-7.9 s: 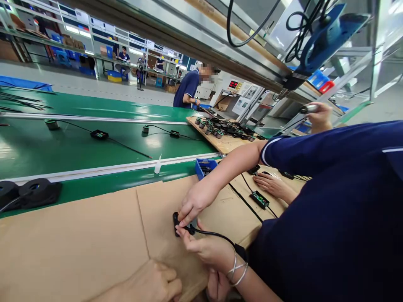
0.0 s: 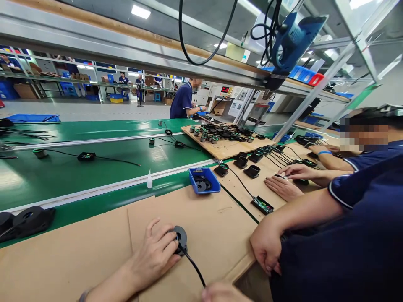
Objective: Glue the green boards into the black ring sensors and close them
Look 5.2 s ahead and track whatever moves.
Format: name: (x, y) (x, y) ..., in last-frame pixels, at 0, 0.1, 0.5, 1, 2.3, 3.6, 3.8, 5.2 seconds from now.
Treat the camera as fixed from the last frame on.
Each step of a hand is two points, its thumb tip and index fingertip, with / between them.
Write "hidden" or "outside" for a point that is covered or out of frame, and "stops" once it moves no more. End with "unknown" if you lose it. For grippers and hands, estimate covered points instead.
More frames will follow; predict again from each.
black ring sensor with closed cover and cabled box: (178, 240) (178, 240) (177, 239) (178, 240) (177, 241) (75, 213) (60, 220) (69, 212)
left hand: (180, 252)/(178, 248) (182, 252)/(178, 248) (179, 249)/(179, 251) (182, 248)/(179, 246) (177, 251)/(175, 252) (70, 215)/(71, 208) (68, 216)/(71, 207) unknown

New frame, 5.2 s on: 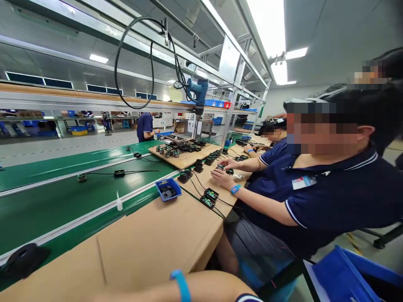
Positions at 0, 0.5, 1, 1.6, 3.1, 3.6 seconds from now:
black ring sensor with green board and cabled box: (183, 178) (184, 176) (188, 173) (121, 249) (120, 267) (120, 268)
small white glue bottle: (119, 203) (119, 203) (119, 203) (119, 203) (154, 231) (159, 233)

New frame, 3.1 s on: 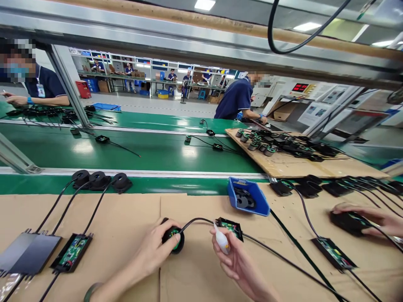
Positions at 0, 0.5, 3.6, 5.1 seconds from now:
small white glue bottle: (222, 240) (225, 243) (191, 246) (187, 242)
right hand: (226, 233)/(211, 233) (232, 240)/(225, 237) (218, 237)/(218, 226) (185, 247)/(187, 231)

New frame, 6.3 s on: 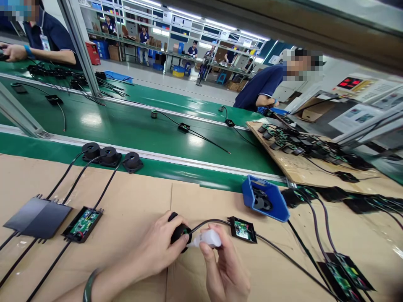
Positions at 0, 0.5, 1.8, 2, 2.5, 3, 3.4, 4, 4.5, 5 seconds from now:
black ring sensor with green board and cabled box: (180, 232) (180, 233) (182, 232) (182, 232) (182, 232) (181, 232) (181, 232) (187, 238) (187, 241) (188, 242)
small white glue bottle: (209, 239) (211, 238) (218, 248) (218, 245) (214, 250) (217, 245) (233, 237) (225, 252) (216, 255) (218, 253)
left hand: (185, 235)/(191, 232) (186, 234)/(191, 233) (187, 236)/(191, 232) (188, 236)/(191, 233) (188, 236)/(191, 232) (187, 236)/(191, 231) (189, 232)/(190, 228) (204, 267)/(194, 231) (205, 273)/(196, 235) (204, 273)/(196, 235)
right hand: (205, 245)/(212, 227) (206, 241)/(214, 225) (207, 252)/(210, 235) (208, 249)/(210, 233) (204, 250)/(207, 233) (206, 245)/(209, 229) (233, 237)/(232, 227) (224, 254)/(230, 242) (208, 254)/(215, 242) (207, 253)/(218, 240)

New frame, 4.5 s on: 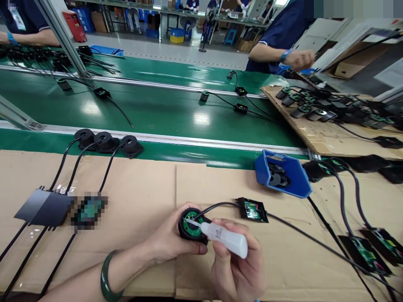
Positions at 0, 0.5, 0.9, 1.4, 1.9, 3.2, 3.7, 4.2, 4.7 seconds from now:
black ring sensor with green board and cabled box: (193, 225) (193, 225) (193, 225) (194, 226) (192, 225) (190, 203) (195, 211) (197, 209) (200, 215)
small white glue bottle: (225, 238) (227, 236) (226, 238) (229, 240) (223, 241) (222, 145) stops
left hand: (213, 257)/(202, 218) (211, 257)/(202, 218) (212, 258)/(203, 218) (211, 256)/(203, 216) (210, 254)/(201, 216) (187, 211)/(193, 184) (197, 221)/(197, 202) (274, 172)/(274, 172) (306, 176)/(299, 159)
right hand: (216, 239)/(224, 227) (215, 237)/(226, 226) (214, 240)/(223, 227) (214, 239)/(228, 229) (217, 244)/(224, 230) (220, 154)/(222, 146) (215, 202)/(211, 205) (208, 202)/(208, 203) (212, 202)/(207, 200)

